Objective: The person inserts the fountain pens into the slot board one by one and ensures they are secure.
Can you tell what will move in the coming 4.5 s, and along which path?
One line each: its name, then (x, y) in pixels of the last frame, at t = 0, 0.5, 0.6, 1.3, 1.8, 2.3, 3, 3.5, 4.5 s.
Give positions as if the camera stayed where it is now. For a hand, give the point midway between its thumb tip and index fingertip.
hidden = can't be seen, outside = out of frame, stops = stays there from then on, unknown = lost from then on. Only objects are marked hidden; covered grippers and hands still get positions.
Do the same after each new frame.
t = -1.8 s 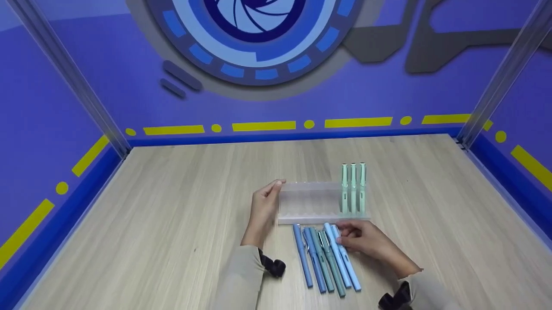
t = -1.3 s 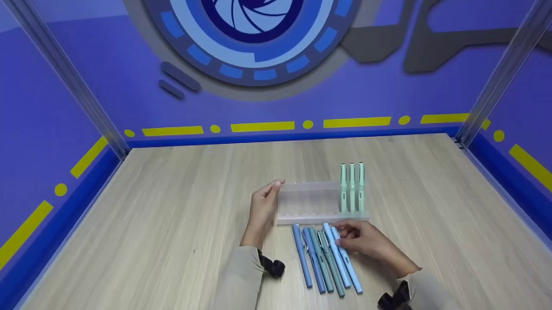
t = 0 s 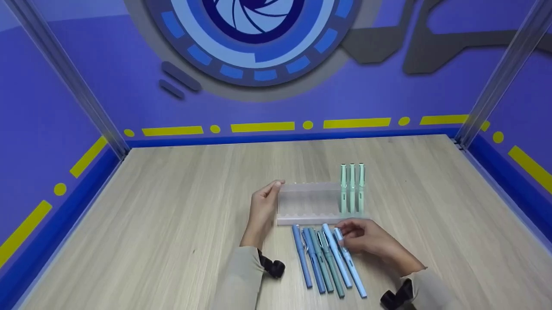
light blue fountain pen: (350, 263) (350, 260) (349, 259) (346, 240) (344, 219) (341, 202) (340, 193) (338, 194) (336, 193)
right hand: (341, 238) (341, 233) (341, 232) (342, 215) (343, 198) (344, 183) (345, 178) (342, 180) (338, 180)

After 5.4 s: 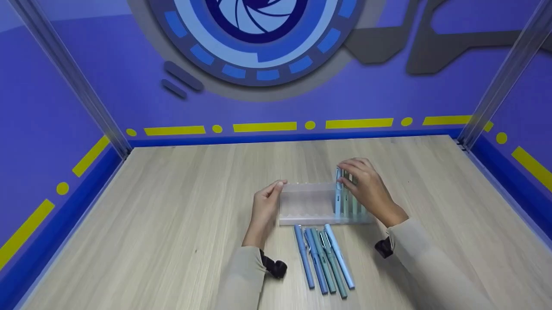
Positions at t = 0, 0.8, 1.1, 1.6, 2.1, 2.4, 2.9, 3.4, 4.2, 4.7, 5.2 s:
right hand: (340, 176) (338, 174) (338, 174) (335, 188) (332, 212) (332, 223) (331, 234) (330, 235) (331, 238) (334, 237) (335, 235)

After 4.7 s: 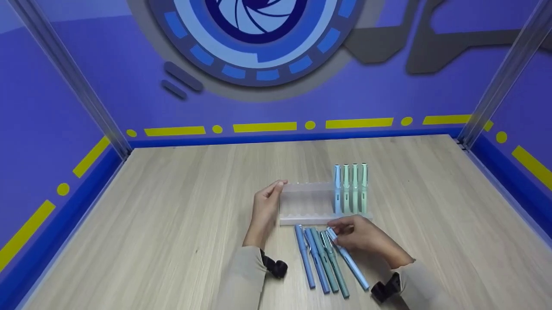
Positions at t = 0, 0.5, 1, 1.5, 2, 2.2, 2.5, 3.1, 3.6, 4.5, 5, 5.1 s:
light blue fountain pen: (348, 258) (348, 257) (346, 252) (344, 241) (342, 227) (340, 221) (337, 212) (333, 198) (332, 191) stops
right hand: (334, 236) (336, 235) (338, 228) (337, 216) (337, 204) (337, 198) (337, 191) (337, 179) (339, 175) (336, 180) stops

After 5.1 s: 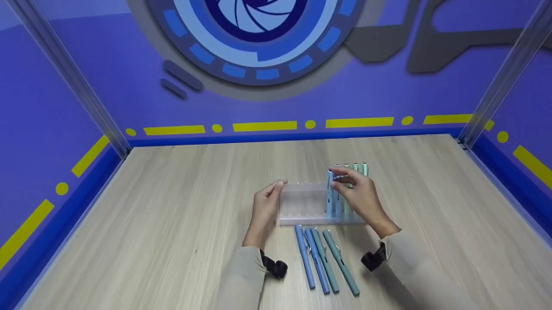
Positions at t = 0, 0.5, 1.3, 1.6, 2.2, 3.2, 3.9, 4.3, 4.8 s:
right hand: (334, 180) (333, 179) (330, 175) (330, 174) (332, 173) (335, 205) (333, 234) (334, 239) (333, 241)

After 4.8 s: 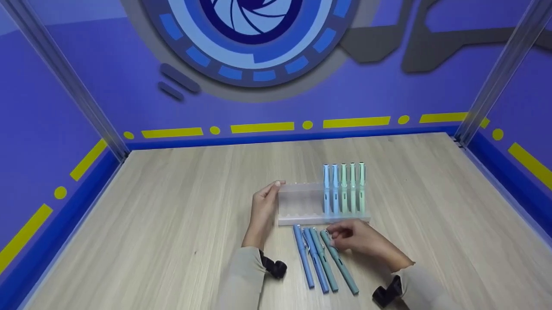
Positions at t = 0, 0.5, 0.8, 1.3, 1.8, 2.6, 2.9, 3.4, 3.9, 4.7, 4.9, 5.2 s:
dark green fountain pen: (340, 262) (338, 263) (337, 262) (337, 262) (336, 263) (339, 260) (341, 261) (344, 260) (344, 258) (335, 229) (332, 220) (330, 211)
right hand: (331, 240) (328, 241) (326, 240) (327, 239) (325, 239) (325, 237) (327, 239) (329, 237) (329, 234) (329, 205) (327, 196) (327, 188)

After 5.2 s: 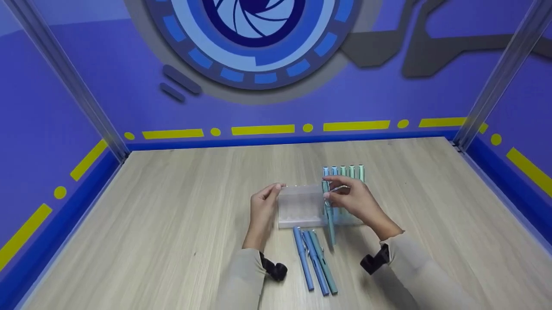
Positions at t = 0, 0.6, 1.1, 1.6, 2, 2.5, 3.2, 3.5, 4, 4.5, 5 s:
dark green fountain pen: (329, 213) (325, 196) (323, 193) (323, 193) (322, 194) (319, 195) stops
right hand: (327, 190) (328, 176) (329, 174) (328, 180) (326, 181) (322, 181) (318, 179) (318, 179) (318, 177) (323, 176) (322, 193)

